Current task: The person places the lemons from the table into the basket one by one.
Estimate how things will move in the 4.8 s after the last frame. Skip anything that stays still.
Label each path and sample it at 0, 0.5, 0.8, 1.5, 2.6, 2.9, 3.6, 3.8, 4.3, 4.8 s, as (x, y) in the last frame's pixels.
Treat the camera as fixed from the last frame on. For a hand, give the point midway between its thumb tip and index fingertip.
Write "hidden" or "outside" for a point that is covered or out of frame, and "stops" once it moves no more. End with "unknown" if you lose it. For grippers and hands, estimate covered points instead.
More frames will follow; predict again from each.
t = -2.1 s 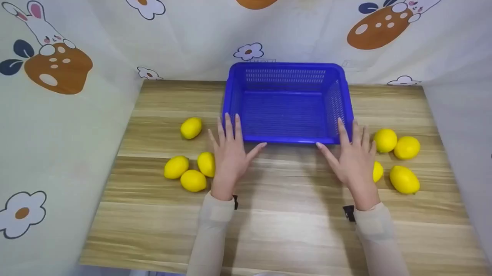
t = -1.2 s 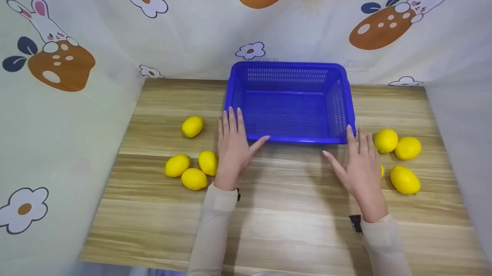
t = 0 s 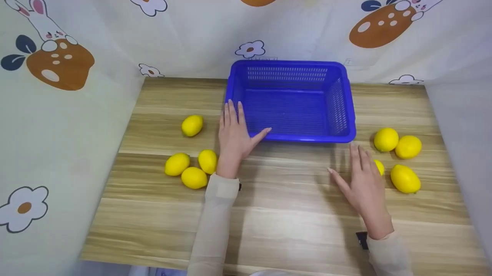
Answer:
yellow lemon: (374, 169) (374, 169) (374, 169) (374, 169) (367, 170) (366, 170) (364, 168) (365, 167) (367, 167) (370, 163)
right hand: (339, 160) (344, 173) (356, 173) (364, 172) (359, 170) (359, 170) (358, 168) (359, 168) (361, 167) (364, 164)

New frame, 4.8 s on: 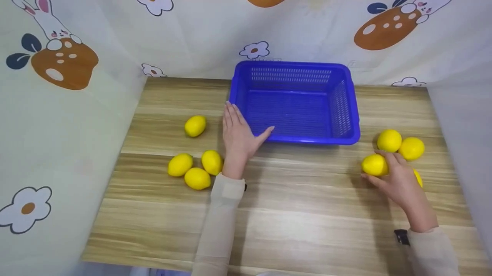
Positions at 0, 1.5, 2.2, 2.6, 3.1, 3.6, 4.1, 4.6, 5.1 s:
yellow lemon: (375, 165) (381, 145) (377, 136) (374, 130) (371, 122) (369, 116) (372, 112) (370, 108) (367, 100)
right hand: (368, 165) (373, 147) (369, 137) (365, 131) (361, 125) (358, 118) (361, 115) (357, 110) (353, 103)

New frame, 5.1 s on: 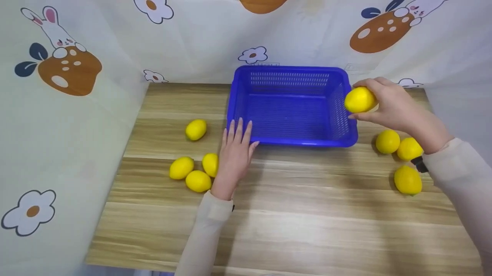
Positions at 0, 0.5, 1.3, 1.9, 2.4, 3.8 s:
yellow lemon: (360, 100) (357, 93) (347, 87) (336, 93) (318, 115) (318, 115)
right hand: (350, 105) (345, 97) (336, 91) (334, 89) (335, 92) (345, 113)

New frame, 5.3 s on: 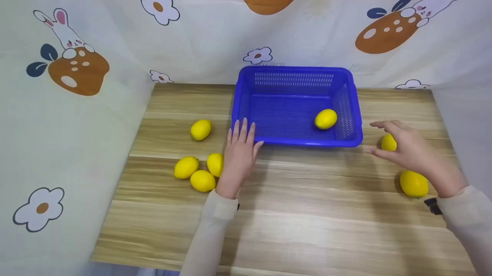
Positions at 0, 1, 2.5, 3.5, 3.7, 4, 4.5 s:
right hand: (365, 140) (373, 157) (402, 175) (405, 183) (399, 183) stops

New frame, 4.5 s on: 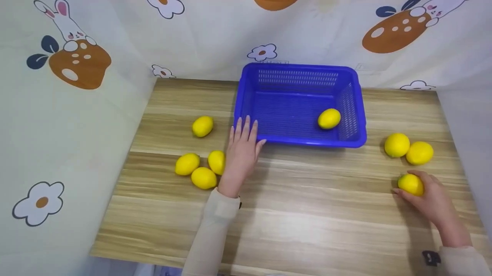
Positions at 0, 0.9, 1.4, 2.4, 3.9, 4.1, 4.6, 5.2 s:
yellow lemon with green tip: (411, 185) (412, 181) (412, 178) (412, 161) (402, 134) (399, 129) (394, 122) (387, 114)
right hand: (400, 182) (403, 177) (403, 175) (402, 159) (390, 132) (386, 127) (383, 123) (375, 116)

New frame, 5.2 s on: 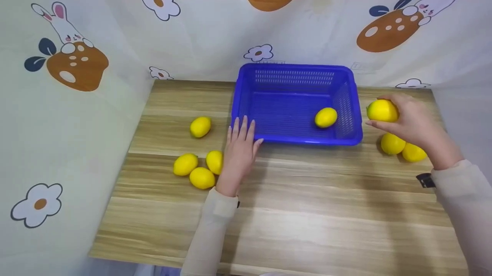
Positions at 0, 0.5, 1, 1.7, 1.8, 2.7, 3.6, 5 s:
yellow lemon with green tip: (382, 112) (376, 103) (372, 97) (360, 94) (358, 93) (336, 87) (321, 82) (292, 122)
right hand: (371, 114) (363, 105) (359, 100) (348, 98) (346, 97) (326, 91) (311, 88) (316, 94)

